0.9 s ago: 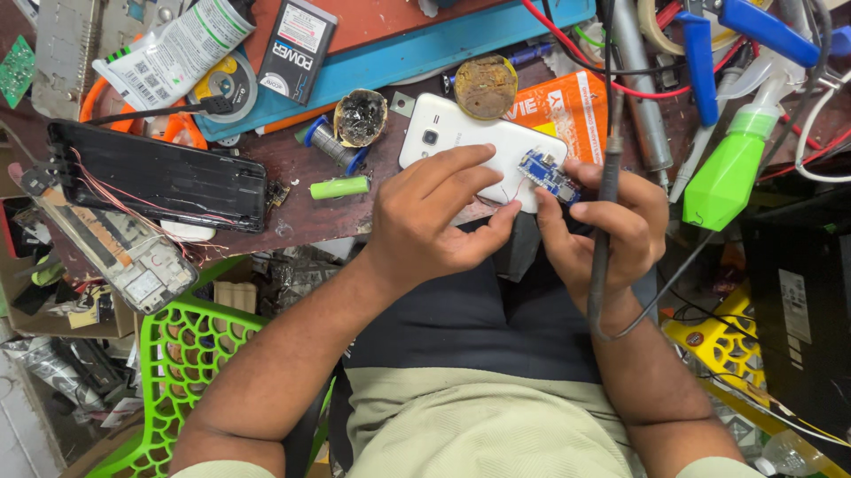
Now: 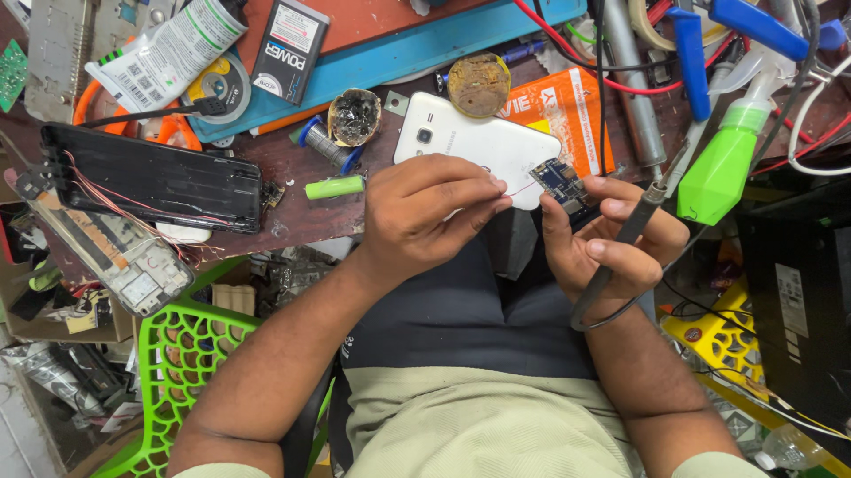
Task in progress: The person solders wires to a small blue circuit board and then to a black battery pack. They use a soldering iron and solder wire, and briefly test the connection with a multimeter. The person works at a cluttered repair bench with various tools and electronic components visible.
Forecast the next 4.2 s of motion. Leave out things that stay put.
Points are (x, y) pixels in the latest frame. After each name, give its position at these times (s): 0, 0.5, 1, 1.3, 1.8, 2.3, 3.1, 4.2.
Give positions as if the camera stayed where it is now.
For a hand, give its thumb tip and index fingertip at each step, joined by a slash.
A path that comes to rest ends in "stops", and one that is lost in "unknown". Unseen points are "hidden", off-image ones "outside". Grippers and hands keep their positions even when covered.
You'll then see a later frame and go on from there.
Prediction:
small blue circuit board: (558, 183) (553, 186) (549, 188) (560, 182) (536, 174) (529, 164) (515, 166) (515, 166)
black soldering iron: (628, 235) (628, 238) (623, 239) (633, 236) (601, 213) (590, 209) (578, 221) (574, 206)
thin red wire: (520, 190) (516, 197) (514, 196) (518, 194) (502, 177) (498, 174) (492, 175) (487, 181)
left hand: (508, 204)/(497, 186) (503, 212)/(499, 200) (507, 207)/(494, 199) (503, 211)/(494, 199) (490, 183)/(493, 168) (478, 186)/(480, 184) (479, 178)/(472, 177) (478, 173)/(460, 170)
right hand: (543, 203)/(609, 238) (537, 207)/(611, 244) (532, 208)/(606, 246) (544, 204)/(618, 238) (523, 195)/(585, 214) (546, 202)/(578, 195) (543, 195)/(553, 181) (539, 180)/(560, 159)

